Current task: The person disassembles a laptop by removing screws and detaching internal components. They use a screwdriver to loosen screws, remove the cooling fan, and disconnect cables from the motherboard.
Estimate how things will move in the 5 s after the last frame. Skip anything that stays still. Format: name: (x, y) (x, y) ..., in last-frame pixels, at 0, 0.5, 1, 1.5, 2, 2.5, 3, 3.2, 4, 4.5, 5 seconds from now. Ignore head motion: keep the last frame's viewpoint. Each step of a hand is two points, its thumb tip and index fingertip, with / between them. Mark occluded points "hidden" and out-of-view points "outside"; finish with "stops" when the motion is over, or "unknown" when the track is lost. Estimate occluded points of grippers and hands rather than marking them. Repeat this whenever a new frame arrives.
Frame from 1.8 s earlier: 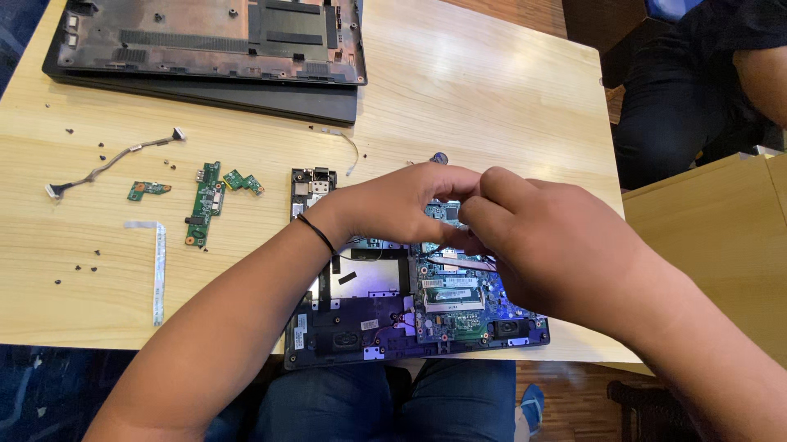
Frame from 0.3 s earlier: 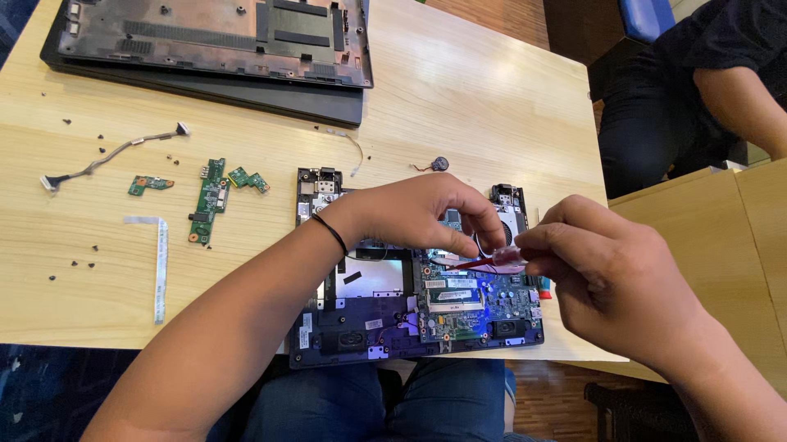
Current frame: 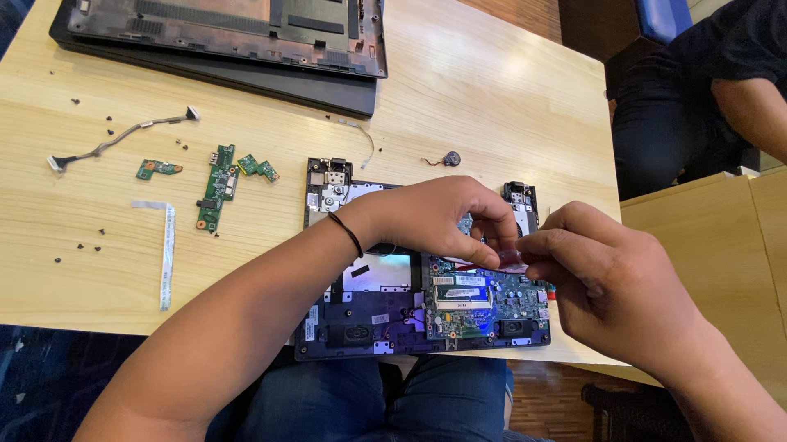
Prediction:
red-handled screwdriver: (508, 258) (507, 258) (501, 258) (475, 262) (490, 259) (507, 257) (511, 251) (503, 257) hidden hidden hidden
left hand: (495, 269)/(508, 259) (494, 267)/(507, 257) (486, 273)/(503, 258) (478, 264)/(493, 256) (482, 285)/(498, 258) (490, 288)/(500, 266) (489, 278)/(497, 258) (484, 257)/(519, 238) (501, 274)/(504, 273) (475, 267)/(496, 255) (495, 276)/(508, 248)
right hand: (557, 269)/(517, 249) (553, 270)/(514, 252) (515, 284)/(493, 228) (501, 271)/(487, 226) (477, 273)/(513, 240) (504, 269)/(528, 252) (503, 266)/(519, 242) (527, 264)/(490, 250) (486, 255)/(511, 240) (481, 262)/(519, 245) (506, 255)/(502, 242)

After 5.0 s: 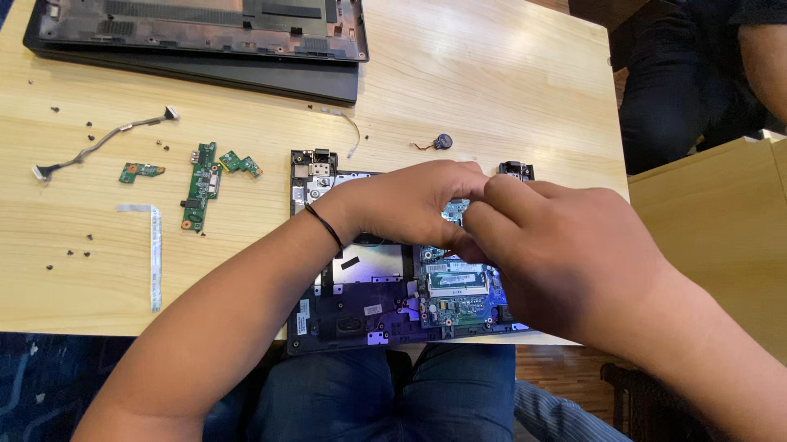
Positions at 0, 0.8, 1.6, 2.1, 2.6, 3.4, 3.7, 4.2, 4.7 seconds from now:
red-handled screwdriver: hidden hidden (564, 230) (530, 227) (540, 177) (569, 140) (564, 145) (551, 129) (601, 141)
tiny black screw: hidden hidden hidden hidden hidden hidden hidden (444, 123) (475, 133)
left hand: (483, 260)/(498, 230) (476, 261)/(486, 246) outside unknown
right hand: (492, 238)/(487, 224) (513, 255)/(487, 243) (531, 232)/(540, 192) (550, 235)/(521, 190) (531, 193)/(524, 181) (538, 139)/(540, 133) (535, 144)/(537, 134) (566, 163)/(569, 135) (668, 149)/(641, 132)

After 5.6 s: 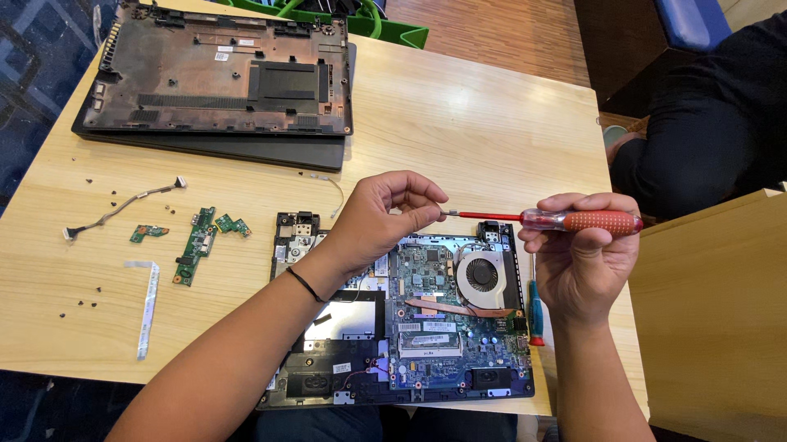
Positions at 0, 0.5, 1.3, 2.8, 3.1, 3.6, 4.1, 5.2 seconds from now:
red-handled screwdriver: (547, 220) (588, 209) (571, 212) (563, 221) (568, 223) (575, 239) (578, 214) (565, 217)
tiny black screw: (445, 214) (507, 237) (500, 237) (471, 250) (468, 247) (468, 247) (497, 235) hidden
left hand: (442, 216)/(442, 201) (459, 293)/(482, 253) (468, 306)/(474, 273) (465, 257)/(467, 249) (464, 251)/(464, 246) (467, 249)/(461, 240) (460, 268)/(468, 262) (496, 240)/(508, 219)
right hand: (598, 232)/(588, 208) (617, 200)/(643, 168) (586, 208)/(608, 178) (614, 209)/(618, 187) (624, 219)/(632, 193) (624, 250)/(654, 217) (601, 206)/(629, 177) (532, 216)/(571, 211)

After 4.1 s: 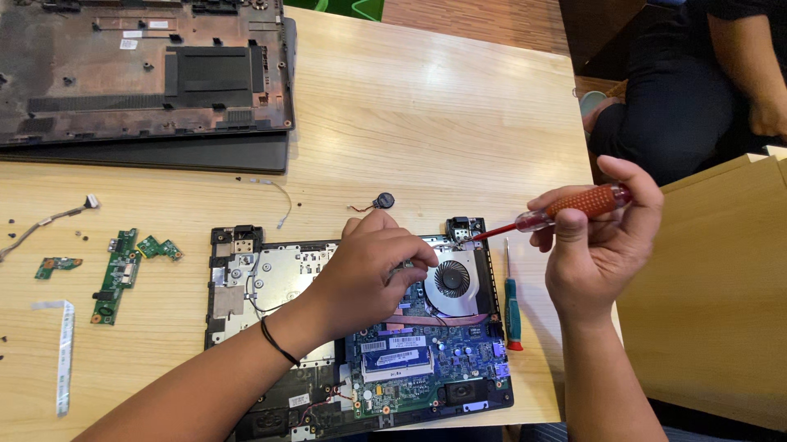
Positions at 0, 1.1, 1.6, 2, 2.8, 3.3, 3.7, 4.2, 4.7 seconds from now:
red-handled screwdriver: (548, 215) (533, 220) (520, 207) (525, 213) (523, 211) (519, 215) (510, 225) (518, 207) (516, 209)
left hand: (424, 276)/(433, 269) (457, 250)/(470, 225) (502, 223)/(517, 200) (503, 230)/(509, 211) (518, 232)/(512, 207) (509, 231)/(510, 207) (509, 241)/(521, 180) (506, 224)/(516, 166) (488, 229)/(525, 162)
right hand: (573, 207)/(605, 169) (496, 220)/(540, 212) (523, 199)/(504, 186) (504, 222)/(498, 195) (491, 225)/(496, 185) (496, 230)/(495, 197) (482, 251)/(484, 202) (496, 223)/(499, 169) (502, 225)/(495, 179)

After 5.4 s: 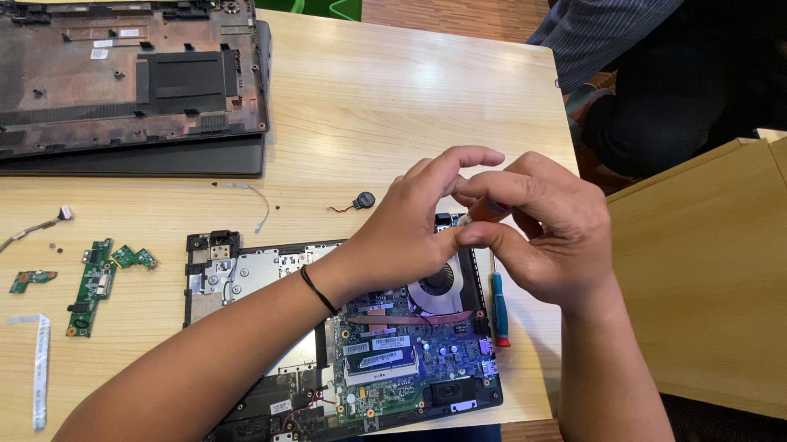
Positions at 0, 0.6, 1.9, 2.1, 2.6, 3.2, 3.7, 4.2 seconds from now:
red-handled screwdriver: (487, 211) (472, 221) (506, 181) (520, 190) (536, 215) (528, 225) (525, 233) (528, 210)
tiny black screw: hidden hidden (252, 191) (365, 228) (401, 212) (406, 217) (406, 217) (399, 232)
left hand: (495, 235)/(498, 162) (324, 146)/(340, 67) (251, 195)/(251, 191) (362, 224)/(358, 212) (397, 215)/(396, 211) (402, 220)/(403, 217) (402, 218)/(401, 216) (398, 225)/(406, 211)
right hand: (456, 229)/(463, 190) (464, 208)/(461, 218) (506, 160)/(565, 120) (533, 170)/(597, 128) (566, 204)/(655, 176) (549, 220)/(647, 192) (541, 231)/(648, 208) (533, 195)/(630, 144)

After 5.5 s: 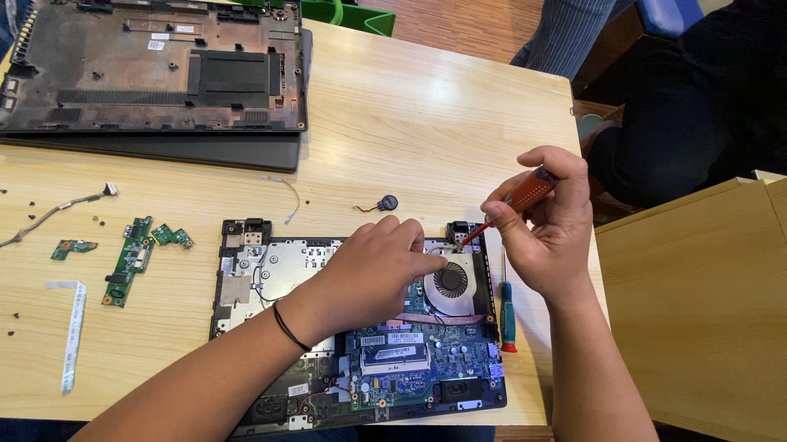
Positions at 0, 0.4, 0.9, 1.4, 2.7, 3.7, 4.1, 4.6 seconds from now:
left hand: (402, 277)/(441, 270) (403, 279)/(440, 271) (418, 277)/(441, 272) (458, 251)/(467, 230) (499, 234)/(489, 214) (508, 233)/(502, 208) (505, 236)/(497, 219) (494, 239)/(501, 218)
right hand: (487, 202)/(526, 167) (488, 205)/(524, 169) (487, 205)/(523, 169) (484, 208)/(521, 168) (517, 216)/(515, 175) (501, 228)/(507, 191) (500, 228)/(503, 186) (498, 235)/(497, 196)

